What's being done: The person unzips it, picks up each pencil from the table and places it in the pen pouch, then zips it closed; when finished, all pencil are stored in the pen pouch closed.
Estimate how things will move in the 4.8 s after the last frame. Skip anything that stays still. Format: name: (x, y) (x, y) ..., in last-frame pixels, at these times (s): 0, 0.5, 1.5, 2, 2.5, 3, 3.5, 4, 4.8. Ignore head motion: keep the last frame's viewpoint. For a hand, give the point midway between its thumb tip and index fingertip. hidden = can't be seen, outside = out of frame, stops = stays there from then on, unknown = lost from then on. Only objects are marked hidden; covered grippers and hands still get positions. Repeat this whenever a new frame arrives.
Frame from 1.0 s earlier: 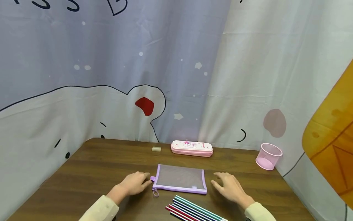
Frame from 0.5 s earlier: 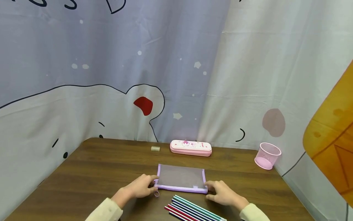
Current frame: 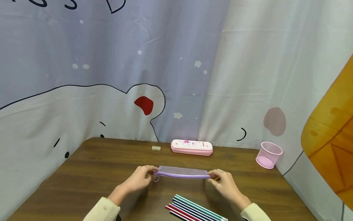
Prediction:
purple mesh zipper pouch: (183, 173) (183, 172) (186, 170) (188, 171) (190, 171) (190, 170) (191, 170) (188, 168) (183, 165)
left hand: (154, 172) (156, 165) (159, 165) (161, 165) (163, 166) (164, 166) (164, 166) (165, 163) (159, 159)
right hand: (205, 176) (207, 169) (163, 170) (159, 168) (166, 164) (166, 165) (168, 165) (177, 163) (207, 165)

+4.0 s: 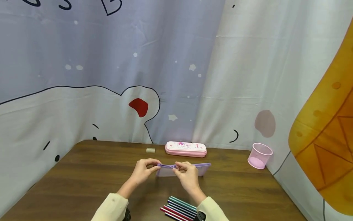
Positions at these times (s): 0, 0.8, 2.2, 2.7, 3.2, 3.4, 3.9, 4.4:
purple mesh zipper pouch: (183, 169) (177, 167) (178, 172) (177, 172) (175, 174) (173, 177) stops
left hand: (160, 165) (153, 161) (157, 166) (159, 179) (169, 179) stops
right hand: (172, 165) (201, 167) (180, 173) (180, 173) (174, 178) (172, 180) stops

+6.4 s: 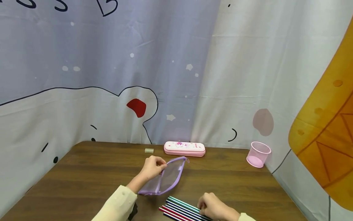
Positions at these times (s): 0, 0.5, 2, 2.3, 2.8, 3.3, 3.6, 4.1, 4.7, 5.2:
teal striped pencil: (194, 207) (194, 208) (184, 181) (179, 180) (177, 178) hidden hidden hidden hidden hidden
teal striped pencil: (192, 210) (192, 210) (192, 210) (192, 210) (192, 210) (192, 210) (192, 210) (192, 210) (193, 209) (201, 202)
right hand: (200, 209) (198, 208) (183, 179) (177, 178) (175, 175) (176, 177) (179, 181) (191, 211) (193, 210) (199, 202)

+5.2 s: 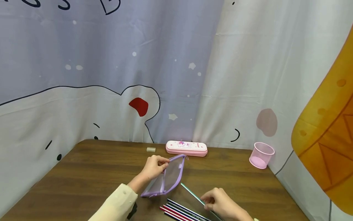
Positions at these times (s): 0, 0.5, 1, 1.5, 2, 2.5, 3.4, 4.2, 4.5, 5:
teal striped pencil: (202, 203) (204, 184) (198, 178) (186, 180) (178, 179) (177, 179) hidden hidden hidden hidden
navy blue striped pencil: (192, 212) (192, 212) (192, 212) (192, 212) (192, 212) (192, 212) (192, 212) (192, 212) (193, 213) (203, 200)
right hand: (200, 202) (201, 182) (197, 175) (184, 174) (177, 174) (176, 173) (190, 199) (194, 215) (196, 214) (203, 202)

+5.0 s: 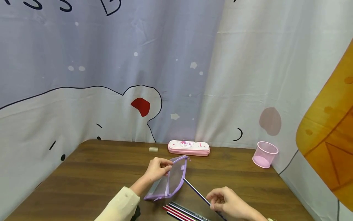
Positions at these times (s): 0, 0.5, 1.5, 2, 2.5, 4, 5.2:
navy blue striped pencil: (205, 200) (199, 174) (181, 178) (180, 177) hidden hidden hidden
dark green striped pencil: (195, 214) (195, 214) (195, 214) (195, 214) (195, 214) (196, 213) (196, 172)
right hand: (206, 202) (197, 172) (180, 173) (178, 173) (181, 180) (199, 214) (193, 167)

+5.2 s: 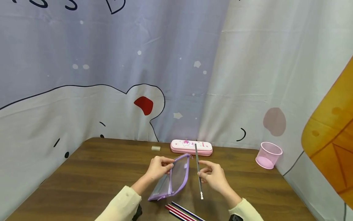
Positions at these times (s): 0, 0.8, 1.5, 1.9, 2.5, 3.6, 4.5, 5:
dark green striped pencil: (199, 171) (185, 178) (184, 177) (182, 174) (182, 172) hidden hidden hidden
navy blue striped pencil: (196, 215) (196, 215) (196, 215) (196, 215) (196, 215) (201, 215) (208, 182) (192, 181)
left hand: (172, 162) (177, 164) (179, 165) (175, 163) (174, 161) (174, 161) (176, 163) (180, 165)
right hand: (196, 167) (184, 173) (183, 174) (187, 177) (200, 216) (203, 214) (205, 180) (191, 177)

